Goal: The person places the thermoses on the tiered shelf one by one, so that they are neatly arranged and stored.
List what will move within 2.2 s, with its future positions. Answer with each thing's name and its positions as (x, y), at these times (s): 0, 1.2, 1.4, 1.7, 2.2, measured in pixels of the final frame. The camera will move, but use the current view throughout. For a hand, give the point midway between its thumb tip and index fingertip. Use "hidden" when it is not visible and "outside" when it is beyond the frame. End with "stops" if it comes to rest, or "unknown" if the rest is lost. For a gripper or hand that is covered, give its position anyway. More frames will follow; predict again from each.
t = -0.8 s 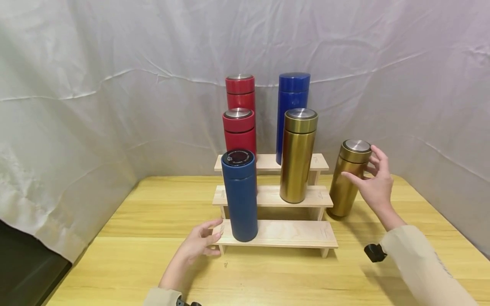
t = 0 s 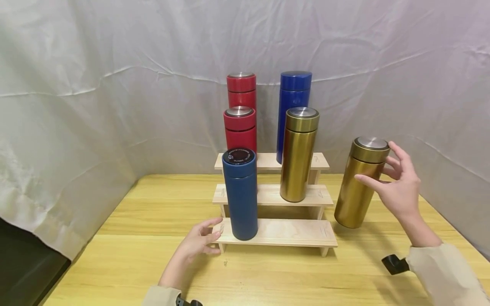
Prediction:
gold thermos with silver top: (361, 182) (353, 192) (346, 193) (338, 194) (319, 194)
right hand: (375, 160) (373, 169) (366, 171) (357, 171) (335, 172)

